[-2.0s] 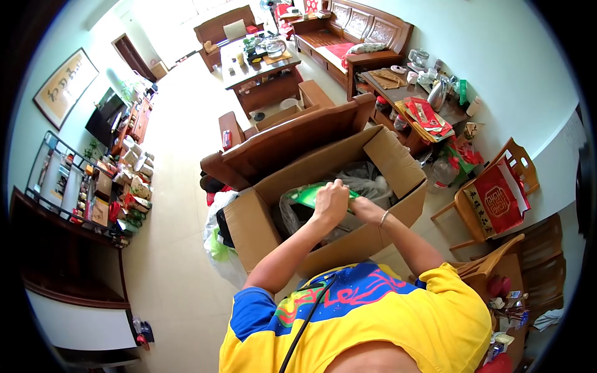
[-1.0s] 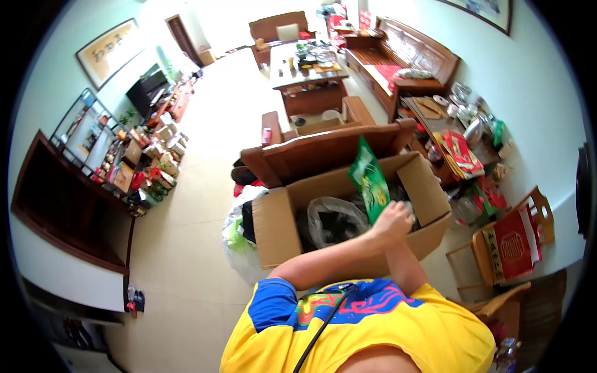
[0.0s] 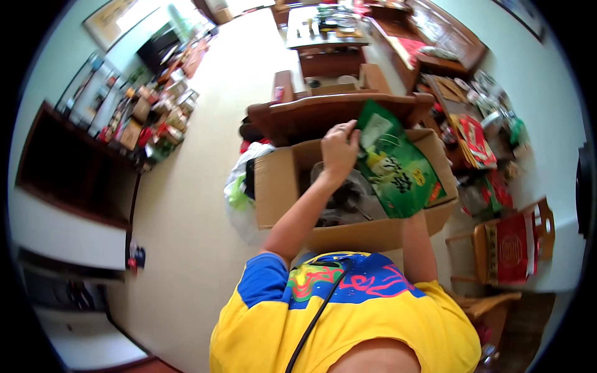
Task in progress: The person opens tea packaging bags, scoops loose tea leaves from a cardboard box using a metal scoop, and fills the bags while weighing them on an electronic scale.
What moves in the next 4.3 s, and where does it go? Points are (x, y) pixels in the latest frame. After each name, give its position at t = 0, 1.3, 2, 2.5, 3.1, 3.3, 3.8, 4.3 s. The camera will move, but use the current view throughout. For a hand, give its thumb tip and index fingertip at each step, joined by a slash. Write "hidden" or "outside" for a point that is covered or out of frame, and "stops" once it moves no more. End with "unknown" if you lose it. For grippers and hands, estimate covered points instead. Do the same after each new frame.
green tea packaging bag: (396, 162) (379, 174) (383, 168) (385, 171) (372, 187) (372, 186) (370, 166) (376, 166)
left hand: (356, 131)/(354, 123) (344, 138)/(342, 139) (345, 136)/(343, 134) (331, 146)/(332, 148) (327, 147)/(323, 154) (318, 144)/(322, 148) (386, 199)/(404, 194) (360, 181)/(363, 178)
right hand: (399, 172)/(394, 171) (383, 177)/(380, 174) (383, 169)/(379, 165) (386, 186)/(380, 182) (372, 191)/(365, 187) (373, 189)/(366, 183) (369, 182)/(363, 177) (366, 185)/(360, 181)

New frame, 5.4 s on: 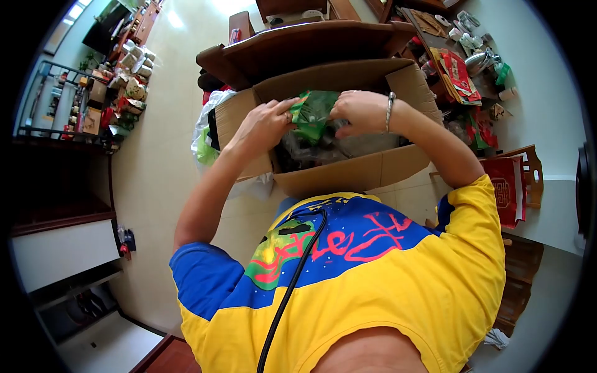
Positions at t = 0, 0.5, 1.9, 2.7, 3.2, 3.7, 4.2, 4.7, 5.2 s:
green tea packaging bag: (314, 114) (304, 118) (293, 128) (299, 122) (302, 118) (300, 121) (298, 118) stops
metal scoop: (322, 133) (322, 133) (308, 110) (308, 112) (305, 117) (299, 122) (298, 119) (312, 116) (317, 119)
left hand: (293, 126)/(296, 114) (289, 132)/(286, 126) (276, 141)/(274, 136) (280, 135)/(279, 131) (281, 131)/(281, 126) (282, 134)/(281, 130) (282, 130)/(280, 125) (286, 126)/(283, 121) (279, 125)/(277, 118)
right hand: (342, 135)/(340, 123) (339, 102)/(339, 102) (321, 106)/(320, 107) (321, 112)/(321, 109) (316, 121)/(320, 119) (305, 121)/(311, 117) (305, 120)/(313, 117) (331, 120)/(334, 121) (340, 121)/(342, 124)

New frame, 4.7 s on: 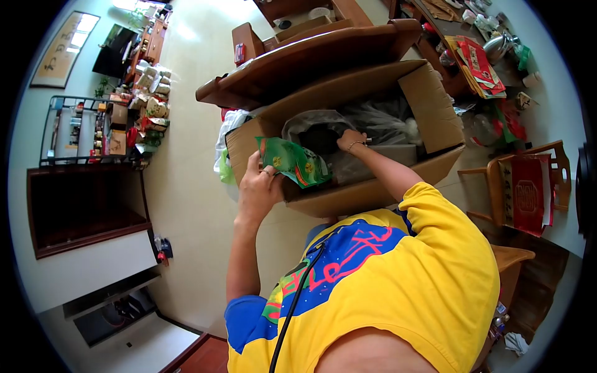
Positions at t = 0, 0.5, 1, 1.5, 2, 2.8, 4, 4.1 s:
green tea packaging bag: (293, 161) (290, 166) (292, 148) (307, 148) (312, 155) (277, 149) (282, 138) (282, 138)
metal scoop: (321, 139) (326, 140) (350, 101) (342, 98) (329, 109) (333, 141) (316, 131) (316, 130)
left hand: (280, 175)/(277, 171) (272, 177)/(269, 171) (278, 153)/(274, 143) (298, 138)/(295, 126) (308, 137)/(304, 129) (262, 160)/(255, 156) (264, 151)/(261, 147) (263, 152)/(261, 148)
right hand: (341, 141)/(345, 140) (351, 140)/(354, 142) (380, 102)/(384, 105) (376, 87)/(390, 92) (335, 93)/(344, 84) (343, 144)/(353, 135) (327, 124)/(327, 123) (328, 123)/(327, 124)

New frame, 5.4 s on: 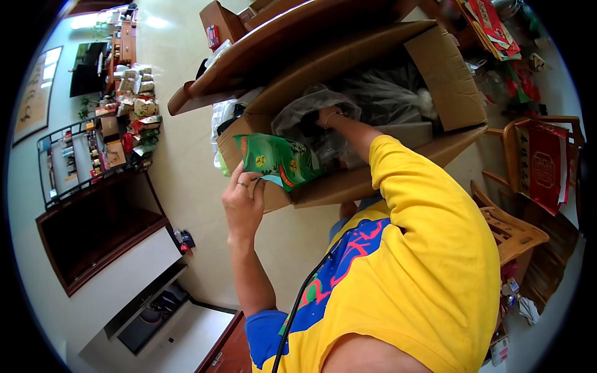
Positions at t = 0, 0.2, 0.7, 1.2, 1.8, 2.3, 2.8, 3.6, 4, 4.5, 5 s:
green tea packaging bag: (279, 160) (278, 164) (277, 174) (277, 180) (276, 180) (286, 180) (290, 184) (265, 174) (267, 163) (271, 150) (278, 141)
metal scoop: (312, 122) (314, 123) (323, 128) (328, 128) (336, 101) (310, 109) (299, 115) (340, 106) (314, 129) (312, 123) (313, 121)
left hand: (260, 181)/(257, 177) (260, 184)/(255, 180) (260, 191)/(252, 188) (259, 198)/(252, 196) (262, 185)/(255, 178) (269, 170)/(263, 157) (273, 161)/(268, 148) (247, 180)/(240, 174) (251, 184)/(243, 180) (250, 173)/(246, 170) (254, 164)/(250, 162)
right hand: (318, 123)/(323, 115) (324, 123)/(328, 119) (346, 120)/(350, 120) (351, 123)/(358, 122) (379, 89)/(390, 98) (338, 84)/(364, 76) (307, 94)/(320, 74) (365, 87)/(387, 90) (328, 125)/(327, 121) (326, 115)/(324, 114) (325, 113)/(329, 108)

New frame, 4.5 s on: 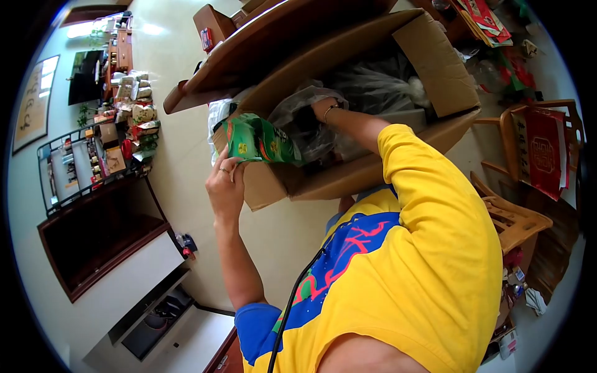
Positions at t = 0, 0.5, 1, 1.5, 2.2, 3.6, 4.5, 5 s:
green tea packaging bag: (261, 139) (268, 130) (267, 133) (267, 143) (264, 156) (279, 168) (259, 163) (266, 143)
metal scoop: (305, 117) (307, 115) (305, 119) (310, 129) (322, 132) (275, 105) (325, 134) (308, 119)
left hand: (242, 162)/(237, 160) (245, 153)/(241, 152) (248, 156)/(243, 155) (245, 165)/(239, 163) (244, 176)/(236, 171) (256, 159)/(253, 149) (242, 170)/(235, 166) (250, 164)/(246, 162)
right hand: (319, 109)/(317, 108) (318, 107)/(322, 102) (314, 117)/(319, 112) (328, 125)/(330, 124) (347, 129)/(352, 129) (284, 73)/(283, 54) (344, 123)/(351, 122) (325, 113)/(324, 109)

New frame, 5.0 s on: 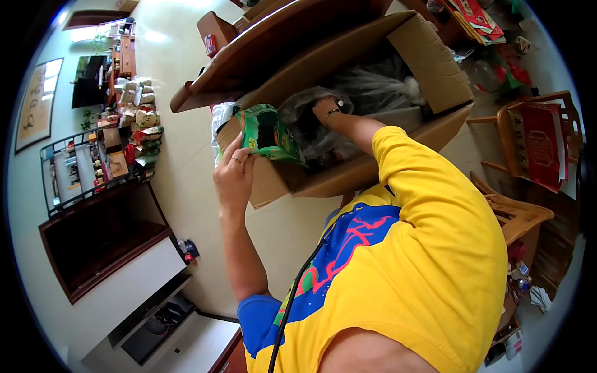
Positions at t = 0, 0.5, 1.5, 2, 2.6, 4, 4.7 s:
green tea packaging bag: (269, 134) (270, 126) (276, 128) (275, 135) (271, 150) (274, 162) (260, 154)
metal scoop: (309, 119) (305, 117) (310, 119) (308, 124) (322, 126) (265, 109) (329, 122)
right hand: (324, 113)/(323, 110) (316, 109)/(313, 108) (319, 116)/(319, 109) (319, 120)/(322, 120) (343, 122)/(347, 121) (261, 81)/(270, 65) (348, 116)/(356, 113)

